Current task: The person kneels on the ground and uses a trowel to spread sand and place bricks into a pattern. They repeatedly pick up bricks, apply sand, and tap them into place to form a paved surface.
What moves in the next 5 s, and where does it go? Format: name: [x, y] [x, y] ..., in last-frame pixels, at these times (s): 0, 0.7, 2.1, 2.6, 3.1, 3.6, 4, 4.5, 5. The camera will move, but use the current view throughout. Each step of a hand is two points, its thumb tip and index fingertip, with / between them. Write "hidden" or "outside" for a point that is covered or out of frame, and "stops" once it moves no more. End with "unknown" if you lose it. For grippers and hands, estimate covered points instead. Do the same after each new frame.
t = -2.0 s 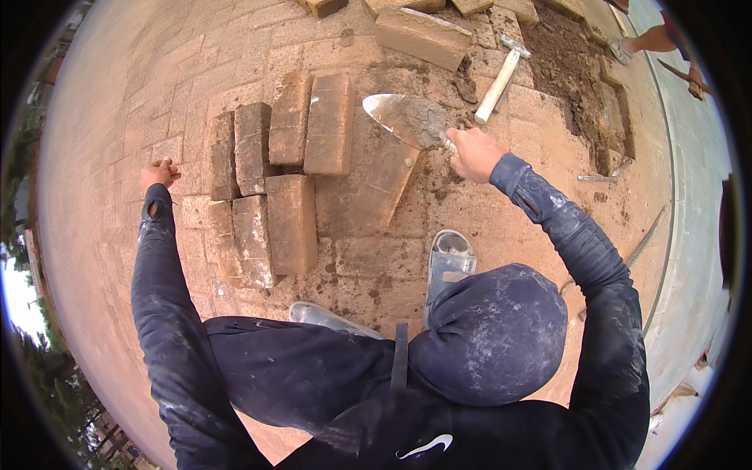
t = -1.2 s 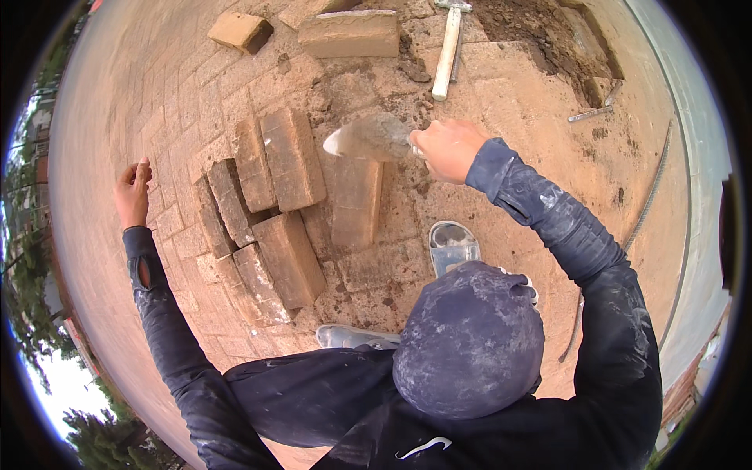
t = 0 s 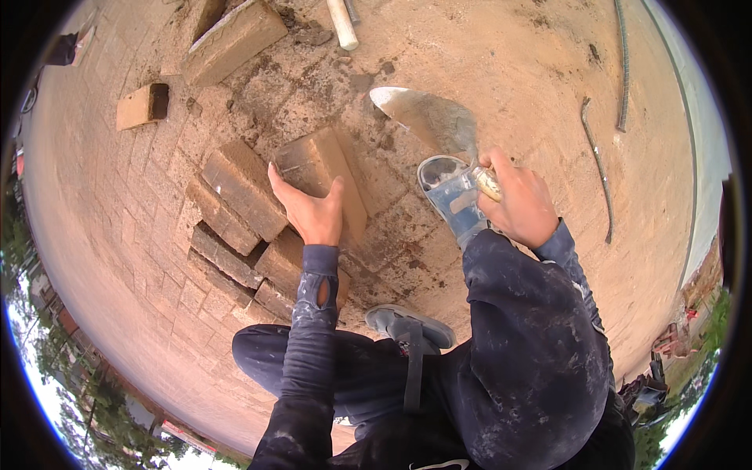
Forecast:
steel trowel with wooden handle: [444, 127] [366, 259] [373, 177] [367, 176] [380, 214] [422, 195] [447, 169] stops
brown paving brick: [325, 174] [356, 213] [342, 176] [338, 177] [347, 178] [335, 193] [335, 186] [342, 255] [332, 252]
left hand: [342, 179]/[271, 166] [374, 253]/[326, 236] [307, 171]/[295, 151] [309, 171]/[297, 151] [340, 156]/[297, 145] [346, 139]/[316, 117] [333, 134]/[301, 126] [328, 222]/[309, 217] [238, 65]/[209, 30]
right hand: [489, 194]/[488, 164] [429, 251]/[453, 228] [384, 185]/[396, 191] [375, 198]/[387, 205] [390, 223]/[398, 227] [413, 206]/[431, 206] [368, 182]/[370, 186] [370, 245]/[380, 249] [421, 226]/[438, 199]

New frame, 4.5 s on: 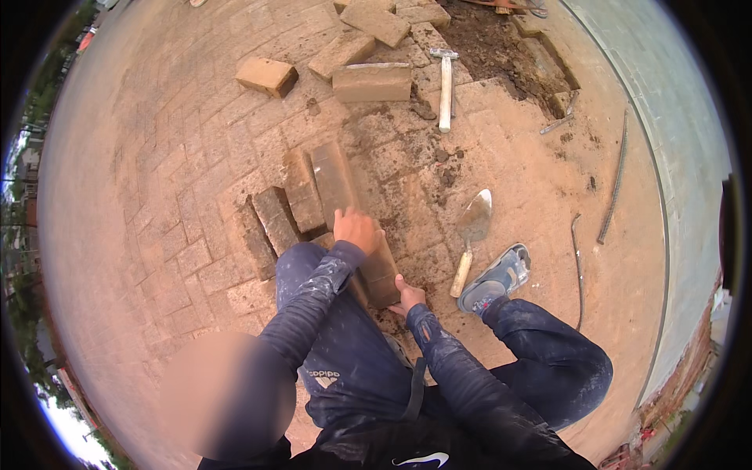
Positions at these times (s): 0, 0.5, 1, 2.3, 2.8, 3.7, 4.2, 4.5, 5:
steel trowel with wooden handle: [472, 233] [472, 233] [470, 233] [431, 121] [430, 121] [430, 163] [443, 133] [411, 181] [438, 182]
paving brick with white streak: [372, 82] [372, 82] [384, 108] [427, 166] stops
left hand: [379, 238]/[364, 229] [359, 102]/[357, 64] [383, 127]/[366, 105] [340, 205]/[325, 196] [346, 205]/[333, 196] [339, 203]/[329, 195] [333, 204]/[323, 196] stops
right hand: [394, 275]/[394, 286] [436, 274]/[456, 256] [449, 269]/[466, 259] [453, 137]/[463, 141] [447, 140]/[462, 152] [439, 180]/[447, 190] [437, 163]/[444, 175] [432, 204]/[439, 205] [469, 199]/[480, 202]

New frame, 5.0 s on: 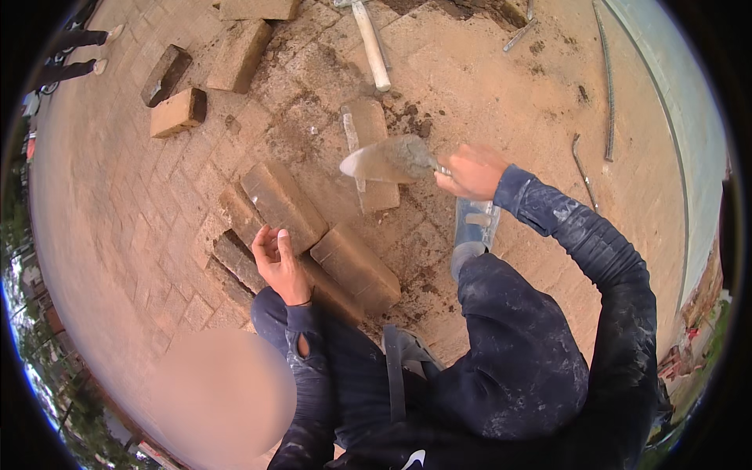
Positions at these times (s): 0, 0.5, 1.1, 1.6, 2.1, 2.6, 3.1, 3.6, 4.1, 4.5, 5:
steel trowel with wooden handle: [397, 161] [374, 175] [439, 134] [376, 152] [448, 122] [439, 117] [432, 122] [417, 119] [417, 121] [439, 99] [403, 102]
paving brick with white streak: [369, 143] [369, 143] [382, 154] [358, 161] [361, 160] [376, 132] [388, 125] [380, 123] [375, 123] [369, 128] [369, 128]
left hand: [281, 232]/[269, 225] [276, 230]/[265, 225] [371, 148]/[321, 129] [346, 150]/[313, 140] [344, 136]/[298, 129] [363, 162]/[313, 126] [369, 153]/[324, 112] [370, 151]/[325, 112] [375, 152]/[327, 112] [369, 164]/[315, 123] [238, 176]/[204, 169]
right hand: [443, 168]/[459, 165] [419, 192]/[435, 187] [427, 186]/[437, 167] [391, 197]/[397, 179] [438, 173]/[449, 155] [442, 176]/[448, 156] [439, 178]/[445, 161] [434, 178]/[439, 164] [437, 177]/[443, 157] [454, 165]/[453, 151] [445, 182]/[446, 172]

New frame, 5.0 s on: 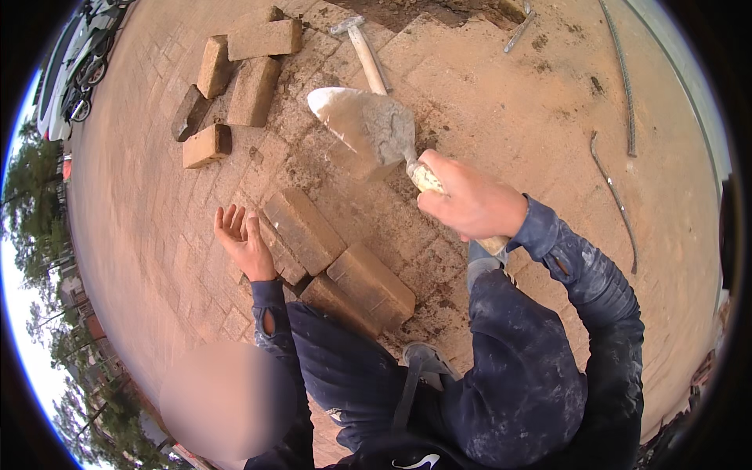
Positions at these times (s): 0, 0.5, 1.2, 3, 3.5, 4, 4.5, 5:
steel trowel with wooden handle: [378, 133] [456, 206] [385, 161] [450, 146] [457, 62] [457, 49] [441, 46] [428, 76]
paving brick with white streak: [362, 160] [383, 147] [356, 176] [355, 208] [341, 199] [353, 201] stops
left hand: [253, 209]/[224, 205] [388, 153]/[355, 102] [362, 202]/[316, 174] [354, 181]/[302, 161] [338, 165]/[296, 171] [346, 171]/[304, 172] unknown
right hand: [425, 206]/[432, 194] [501, 253]/[502, 234] [431, 203]/[426, 190] [442, 184]/[452, 187] [463, 104]/[475, 94] [465, 82]/[480, 70] [455, 80]/[471, 70] [447, 106]/[458, 101]

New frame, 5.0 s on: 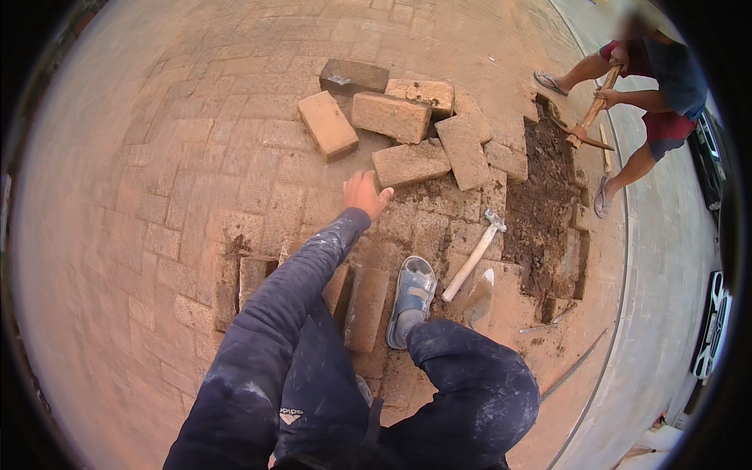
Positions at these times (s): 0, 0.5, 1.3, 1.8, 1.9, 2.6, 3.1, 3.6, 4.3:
steel trowel with wooden handle: [479, 301] [497, 285] [487, 274] [476, 254] [477, 250] [361, 181] [279, 136] [252, 141] [271, 221]
tan paving brick with dark side: [390, 117] [393, 122] [392, 128] [269, 180] [261, 171] [261, 184] [260, 184] [253, 187] [253, 187]
left hand: [391, 192]/[371, 170] [369, 127]/[387, 95] [360, 140]/[372, 108] [265, 198]/[236, 178] [266, 195]/[231, 176] [274, 213]/[241, 204] [277, 217]/[249, 210] [258, 252]/[231, 247] [216, 248]/[211, 245]
right hand: [466, 327]/[473, 330] [482, 319]/[488, 319] [471, 308]/[476, 310] [463, 284]/[466, 284] [467, 282]/[470, 282] [380, 225]/[386, 214] [296, 158]/[304, 147] [282, 178]/[278, 163] [318, 208]/[309, 197]

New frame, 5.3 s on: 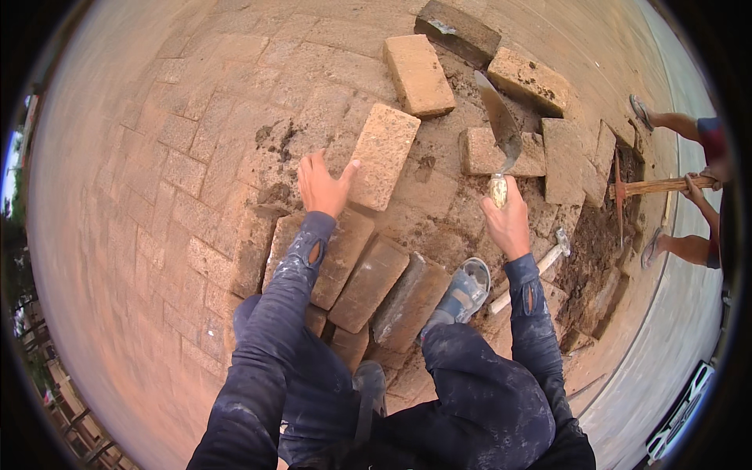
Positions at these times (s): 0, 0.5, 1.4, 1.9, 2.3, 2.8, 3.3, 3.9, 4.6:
steel trowel with wooden handle: [503, 135] [477, 142] [436, 144] [431, 130] [440, 146] [453, 200] [511, 186] [462, 145] [363, 126]
tan paving brick with dark side: [382, 156] [389, 149] [432, 184] [432, 184] [432, 184] [432, 184] [400, 153] [334, 122] [324, 130]
left hand: [359, 163]/[330, 155] [398, 187]/[356, 157] [387, 225]/[365, 197] [334, 257]/[321, 238] [329, 253]/[322, 240] [392, 185]/[366, 165] [388, 152]/[354, 122] [336, 144]/[298, 109] [306, 129]/[295, 121]
right hand: [484, 195]/[496, 180] [467, 202]/[479, 188] [474, 170]/[479, 158] [469, 149]/[471, 132] [472, 196]/[472, 180] [476, 245]/[488, 236] [487, 244]/[499, 227] [445, 213]/[454, 195] [336, 161]/[348, 161]

